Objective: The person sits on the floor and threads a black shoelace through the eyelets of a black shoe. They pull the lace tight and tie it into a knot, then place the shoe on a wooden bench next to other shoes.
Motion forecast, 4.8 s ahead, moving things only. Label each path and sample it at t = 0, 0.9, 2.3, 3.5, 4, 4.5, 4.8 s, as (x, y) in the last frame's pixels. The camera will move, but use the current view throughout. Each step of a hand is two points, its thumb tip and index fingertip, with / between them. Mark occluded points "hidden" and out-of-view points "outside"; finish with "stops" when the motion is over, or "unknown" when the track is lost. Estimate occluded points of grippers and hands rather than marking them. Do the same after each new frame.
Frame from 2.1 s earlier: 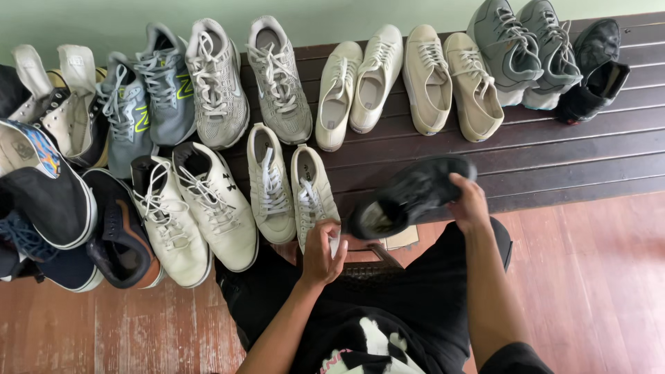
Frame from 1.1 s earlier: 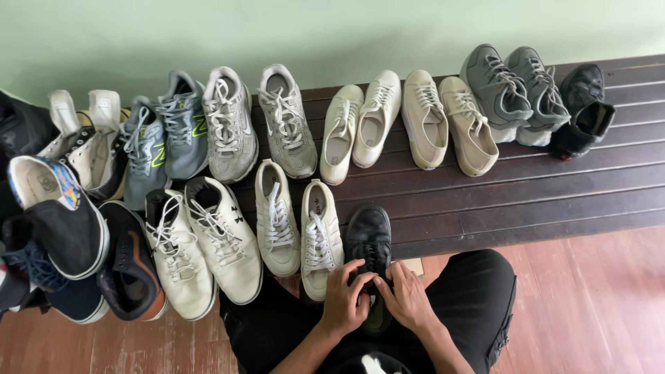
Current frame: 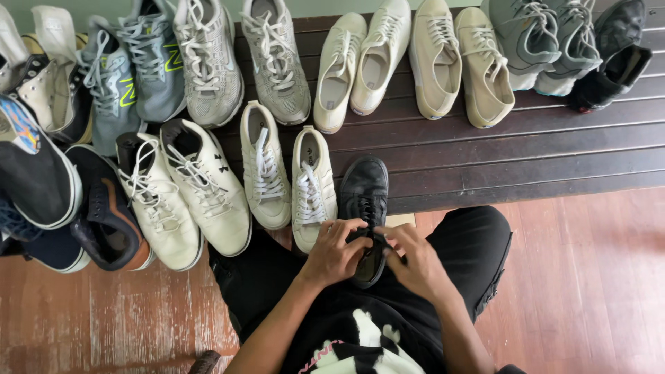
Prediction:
black shoelace: (367, 219) (367, 215) (364, 218) (369, 222) (352, 225) (367, 220) (331, 218)
left hand: (364, 245)/(370, 242) (358, 245)/(357, 228) (355, 256)/(347, 256) (363, 255)/(366, 238) (332, 211)/(329, 217) (366, 240)/(360, 241) (282, 203)/(281, 203)
right hand: (387, 251)/(376, 229) (374, 241)/(381, 231) (358, 249)/(372, 248) (373, 239)/(372, 248) (378, 255)/(371, 222) (379, 254)/(372, 225) (377, 254)/(372, 228)

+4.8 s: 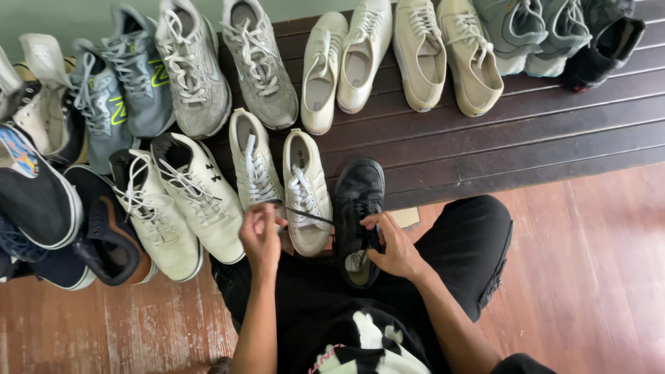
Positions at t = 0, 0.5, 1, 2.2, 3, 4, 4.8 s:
black shoelace: (322, 219) (341, 225) (339, 225) (360, 230) (360, 227) (360, 224) (359, 230)
left hand: (271, 208)/(271, 208) (356, 251)/(347, 240) (355, 254)/(349, 242) (387, 323)/(387, 320) (341, 242)/(339, 227) (357, 231)/(351, 241) (308, 219)/(303, 238)
right hand: (372, 251)/(365, 226) (366, 248)/(373, 245) (369, 238)/(377, 250) (383, 241)/(385, 237) (384, 248)/(390, 232) (370, 245)/(371, 241) (406, 230)/(421, 252)

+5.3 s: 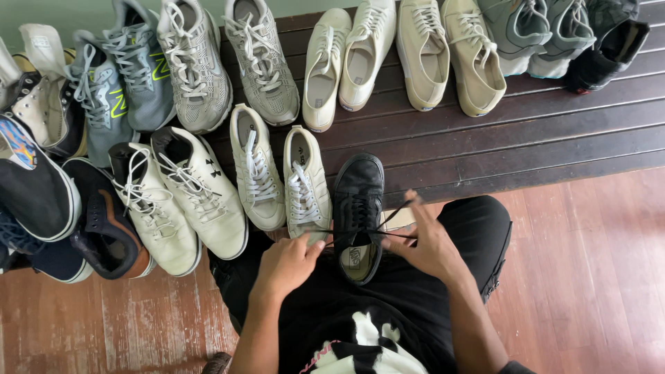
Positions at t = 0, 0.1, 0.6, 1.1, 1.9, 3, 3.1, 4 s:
black shoelace: (365, 231) (371, 224) (360, 246) (363, 245) (360, 215) (411, 227) (409, 227) (367, 216)
left hand: (321, 242)/(310, 244) (318, 227)/(292, 210) (346, 333)/(334, 340) (345, 247)/(342, 226) (347, 243)/(351, 223) (350, 243)/(359, 231) (348, 245)/(359, 232) (366, 239)/(360, 237)
right hand: (381, 241)/(409, 188) (429, 200)/(425, 211) (361, 330)/(360, 333) (378, 330)/(384, 337) (381, 247)/(367, 226) (496, 196)/(498, 224) (489, 192)/(505, 208) (372, 261)/(379, 235)

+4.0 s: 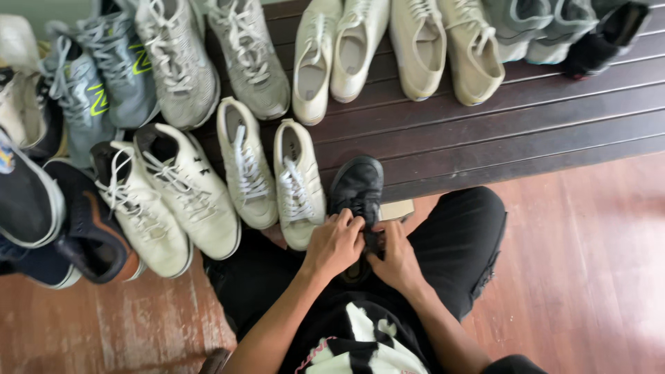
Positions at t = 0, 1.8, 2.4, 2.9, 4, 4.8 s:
black shoelace: (364, 211) hidden (357, 205) (356, 208) (378, 217) (323, 229)
right hand: (369, 256)/(376, 230) (385, 277)/(372, 278) (364, 233)/(358, 220) (359, 237)/(370, 228) (384, 244)/(388, 211) (372, 241)/(362, 213)

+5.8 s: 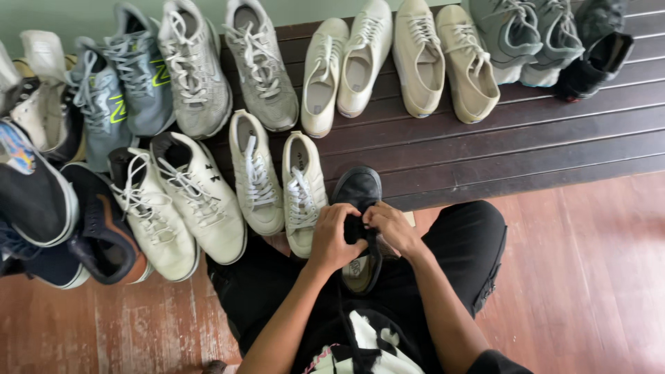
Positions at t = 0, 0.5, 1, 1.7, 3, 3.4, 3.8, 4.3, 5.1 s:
black shoelace: (361, 222) (408, 225) (400, 222) (363, 207) (358, 212) (358, 213) (358, 216) (358, 216) (357, 222)
left hand: (359, 241)/(357, 219) (355, 234)/(352, 229) (360, 230)/(361, 219) (359, 235)/(352, 224) (359, 226)/(351, 218) (355, 223)/(351, 227) (358, 223)/(352, 222) (358, 221)/(350, 224) (359, 230)/(346, 236)
right hand: (372, 224)/(372, 230) (481, 219)/(474, 229) (412, 240)/(416, 207) (368, 249)/(367, 211) (373, 251)/(367, 214) (372, 251)/(367, 214) (373, 251)/(369, 218) (372, 250)/(372, 221) (374, 249)/(372, 224)

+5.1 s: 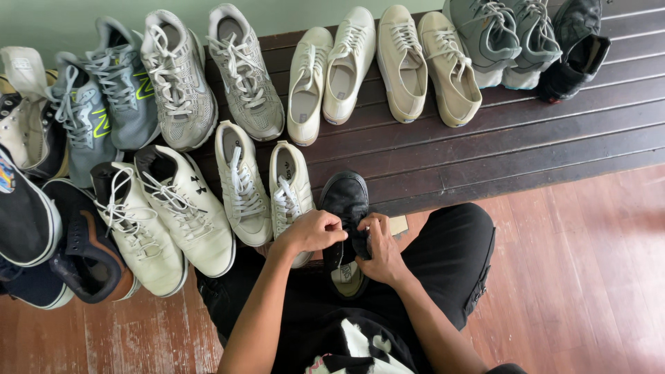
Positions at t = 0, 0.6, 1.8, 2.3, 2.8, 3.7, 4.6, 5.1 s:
black shoelace: (345, 229) (345, 224) (345, 231) (342, 239) (346, 236) (343, 251) (352, 241) (348, 236)
left hand: (347, 237)/(334, 242) (339, 227)/(336, 237) (345, 240)/(346, 230) (324, 248)/(327, 250) (339, 272)/(333, 232) (344, 246)/(347, 240) (341, 247)/(345, 233) (340, 247)/(344, 244)
right hand: (363, 255)/(360, 230) (349, 256)/(341, 240) (353, 251)/(353, 256) (342, 266)/(339, 230) (341, 249)/(333, 253) (351, 247)/(359, 230) (357, 243)/(351, 221) (360, 230)/(361, 229)

